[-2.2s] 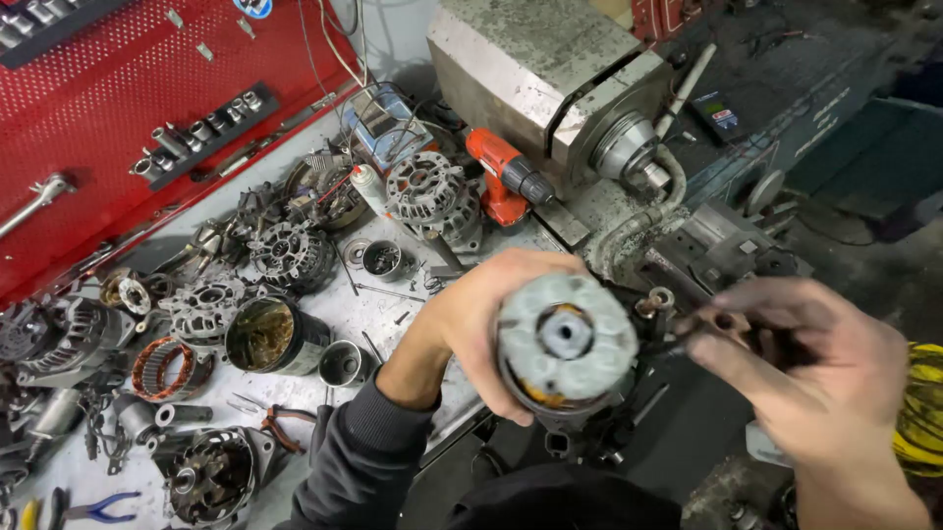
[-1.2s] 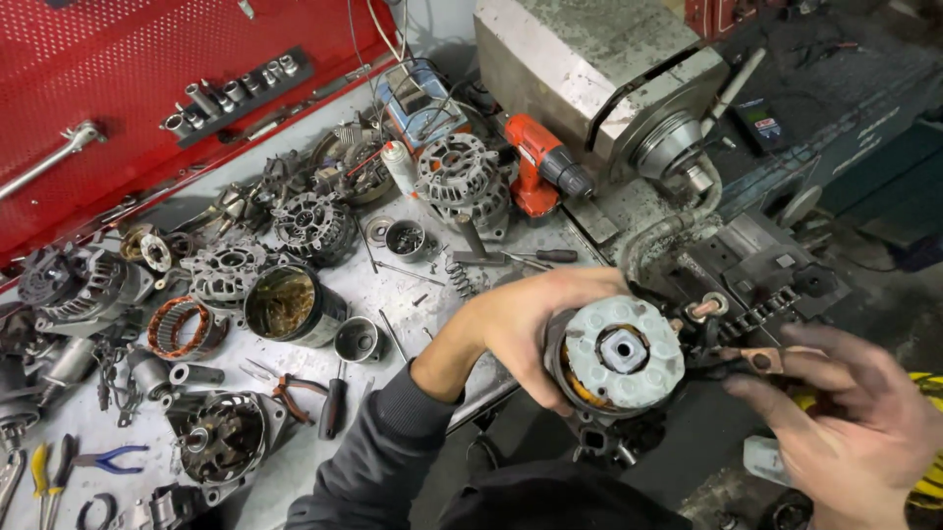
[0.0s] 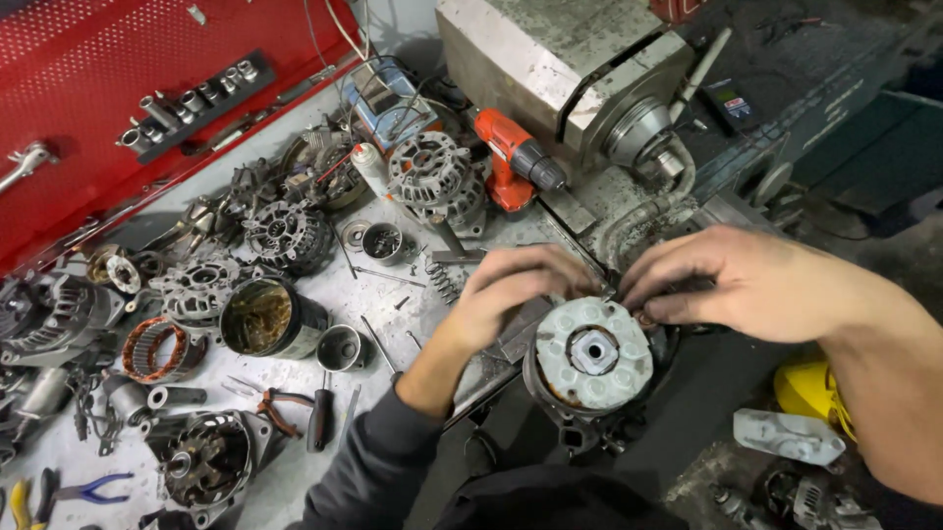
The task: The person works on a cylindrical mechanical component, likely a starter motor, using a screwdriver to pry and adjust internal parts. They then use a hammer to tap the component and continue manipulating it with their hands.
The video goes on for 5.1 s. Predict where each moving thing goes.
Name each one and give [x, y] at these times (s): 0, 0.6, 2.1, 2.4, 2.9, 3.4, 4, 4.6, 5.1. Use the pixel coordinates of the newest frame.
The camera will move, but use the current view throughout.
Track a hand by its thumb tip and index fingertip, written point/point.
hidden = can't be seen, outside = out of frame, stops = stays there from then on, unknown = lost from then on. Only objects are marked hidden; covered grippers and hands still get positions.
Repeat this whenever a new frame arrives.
starter motor body with grey end plate: [592, 358] [581, 355] [589, 351] [583, 352] [587, 344] [600, 339] [588, 356] [585, 343] [580, 341]
small metal sleeve with square top: [594, 352] [594, 352] [594, 352] [594, 352] [594, 352] [594, 352] [569, 351] [557, 333] [549, 334]
left hand: [547, 288]/[578, 290] [651, 311]/[654, 304] [640, 310]/[608, 308] [625, 308]/[607, 301] [630, 307]/[610, 301] [588, 279]/[599, 290] [582, 412]/[582, 311] [575, 420]/[577, 298] [596, 411]/[565, 292]
right hand: [656, 320]/[628, 308] [647, 375]/[688, 345] [666, 349]/[669, 308] [664, 354]/[665, 315] [661, 369]/[666, 329] [681, 365]/[702, 304] [553, 382]/[552, 297] [569, 359]/[571, 284] [558, 416]/[582, 268]

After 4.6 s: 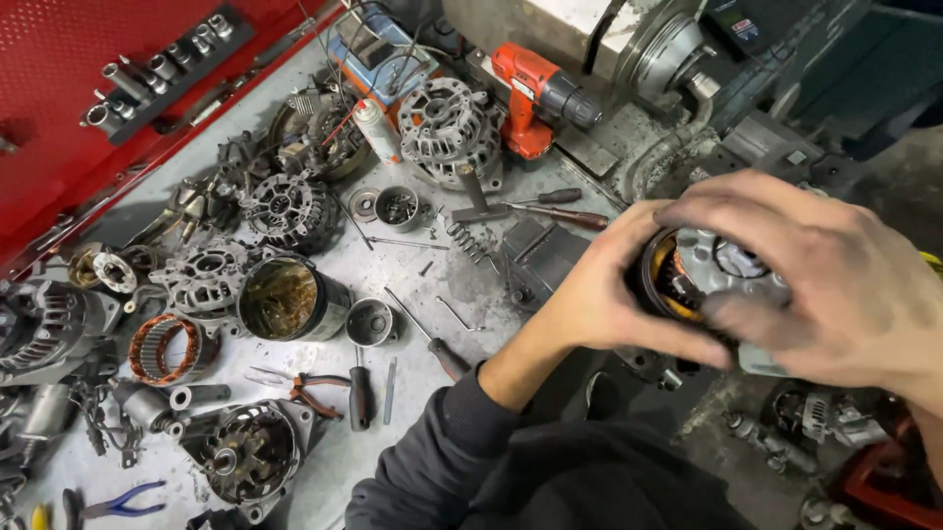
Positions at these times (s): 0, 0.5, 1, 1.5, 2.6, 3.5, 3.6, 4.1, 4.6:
starter motor body with grey end plate: [715, 275] [713, 274] [713, 281] [706, 288] [719, 291] [721, 281] [719, 280] [738, 278] [730, 286]
small metal sleeve with square top: [740, 261] [731, 263] [733, 271] [727, 279] [715, 275] [730, 271] [731, 270] [755, 264] [763, 275]
left hand: [708, 360]/[698, 226] [734, 348]/[685, 222] [716, 344]/[678, 237] [713, 351]/[680, 244] [721, 365]/[688, 309] [714, 362]/[692, 246] [713, 364]/[695, 221] [730, 354]/[699, 217] [720, 374]/[708, 236]
right hand: [700, 295]/[689, 211] [706, 357]/[706, 191] [695, 332]/[699, 194] [685, 336]/[672, 195] [703, 345]/[745, 256] [741, 337]/[777, 282] [742, 341]/[779, 270] [750, 334]/[707, 203] [698, 345]/[676, 227]

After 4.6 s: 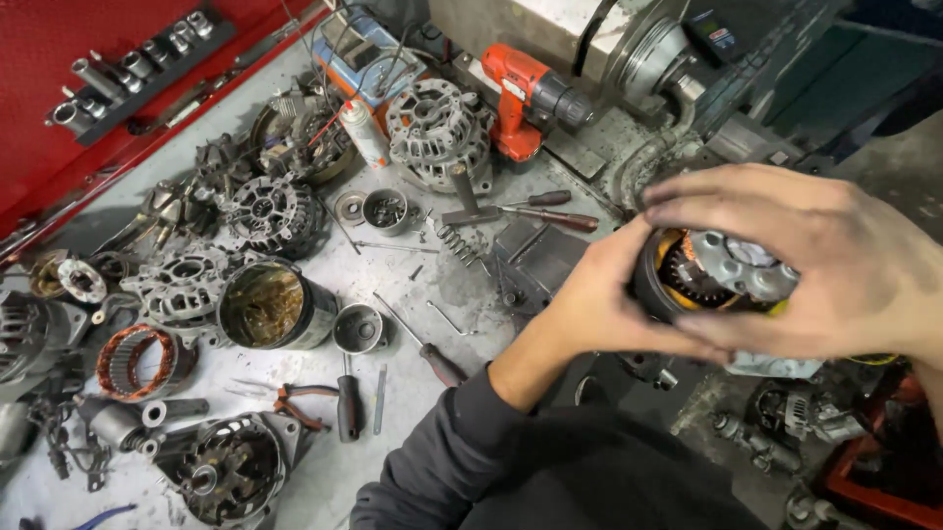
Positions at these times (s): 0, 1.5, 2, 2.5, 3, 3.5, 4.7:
starter motor body with grey end plate: [719, 268] [694, 269] [715, 272] [738, 256] [760, 266] [743, 276] [709, 310]
small metal sleeve with square top: [753, 252] [671, 260] [690, 267] [740, 236] [775, 234] [755, 265] hidden
left hand: [711, 356]/[695, 222] [743, 326]/[688, 205] [752, 325]/[723, 238] [778, 307]/[730, 246] [768, 316]/[734, 264] [744, 344]/[725, 273] [758, 340]/[716, 273]
right hand: [691, 326]/[667, 211] [780, 269]/[716, 191] [810, 285]/[744, 193] [834, 266]/[792, 197] [760, 330]/[761, 210] [737, 321]/[786, 291] [714, 281]/[697, 236]

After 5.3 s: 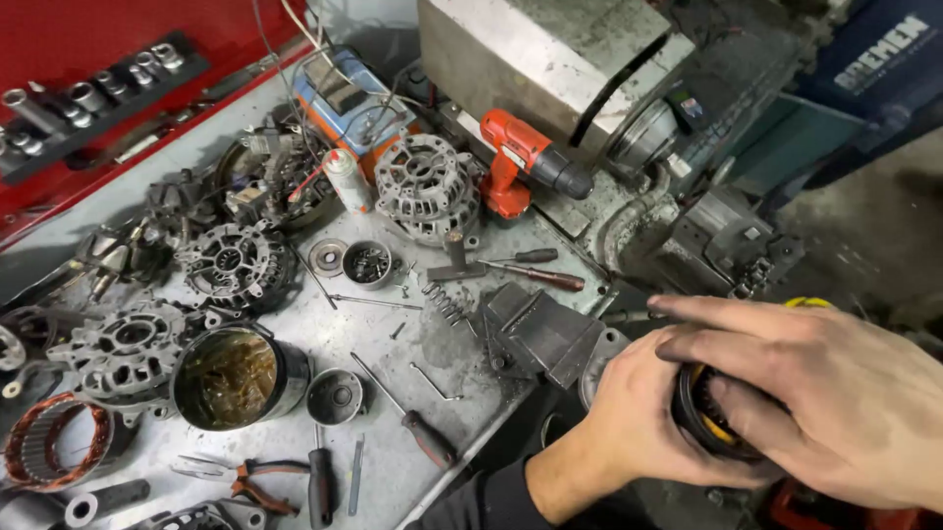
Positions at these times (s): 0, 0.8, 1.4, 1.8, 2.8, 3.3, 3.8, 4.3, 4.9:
starter motor body with grey end plate: [722, 405] [746, 377] [786, 369] [714, 402] [714, 402] [714, 402] [714, 402] [714, 402] [690, 345]
black-handled screwdriver: [525, 258] [525, 258] [525, 258] [525, 258] [525, 258] [534, 262] [634, 323] outside [717, 279]
small metal sleeve with square top: hidden [791, 390] [817, 387] hidden hidden [819, 394] [819, 394] [819, 394] [789, 365]
left hand: [752, 469]/[720, 353] [772, 458]/[787, 377] [815, 442]/[785, 370] [569, 498]/[549, 467] [441, 402]/[428, 393] [538, 271]/[536, 250] [524, 246]/[524, 227] outside [879, 363]/[826, 319]
right hand: [720, 380]/[675, 331] [811, 415]/[817, 352] [839, 405]/[827, 327] outside/[711, 518] [578, 519]/[560, 505] unknown

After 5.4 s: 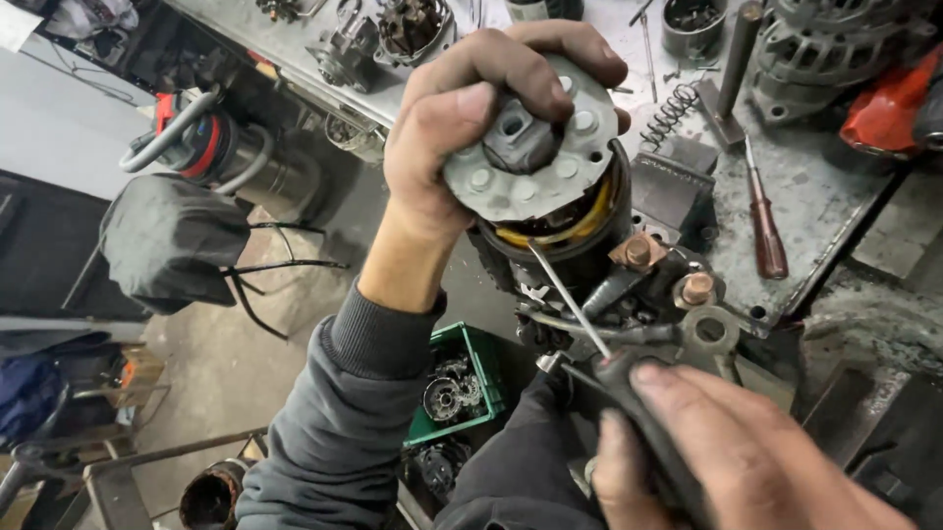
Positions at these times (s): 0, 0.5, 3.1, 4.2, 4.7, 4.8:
starter motor body with grey end plate: [538, 162] [561, 162] [602, 186] [598, 85] [610, 144] [622, 175]
black-handled screwdriver: [626, 375] [610, 351] hidden [463, 233] [491, 321] [488, 317]
small metal sleeve with square top: [519, 134] [530, 149] [542, 161] [523, 38] [534, 70] [537, 83]
left hand: [472, 101]/[544, 122] [477, 114]/[552, 131] [516, 155]/[568, 150] [504, 71]/[599, 13] [493, 47]/[595, 30] [515, 72]/[598, 50]
right hand: [609, 423]/[664, 365] [615, 387]/[651, 324] unknown

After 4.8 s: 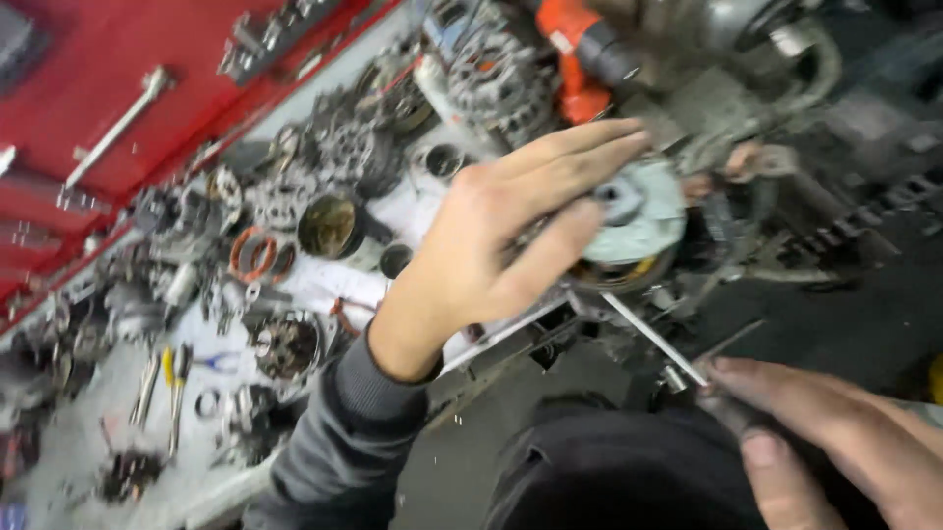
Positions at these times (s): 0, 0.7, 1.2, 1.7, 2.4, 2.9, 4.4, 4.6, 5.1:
starter motor body with grey end plate: [626, 218] [605, 227] [597, 224] [605, 227] [597, 235] [593, 269] [535, 278] [532, 275] [520, 284]
black-handled screwdriver: [718, 397] [580, 356] [568, 347] [567, 341] [589, 401] [685, 490] [563, 286] [687, 281] [641, 378]
small metal sleeve with square top: [616, 199] [596, 202] [587, 200] [590, 203] [577, 214] [575, 247] [522, 266] [608, 234] hidden
left hand: [583, 212]/[618, 148] [563, 215]/[611, 164] [554, 203]/[601, 159] [555, 204]/[604, 164] [570, 246]/[590, 168] [615, 280]/[649, 227] [560, 333]/[564, 240] [560, 326]/[559, 236] [544, 332]/[548, 251]
right hand: [743, 420]/[730, 366] [587, 367]/[600, 338] [575, 362]/[593, 338] [551, 364]/[572, 342] [587, 441]/[606, 398] outside/[718, 501] [522, 295]/[563, 235] [602, 283]/[647, 220] [607, 379]/[638, 270]

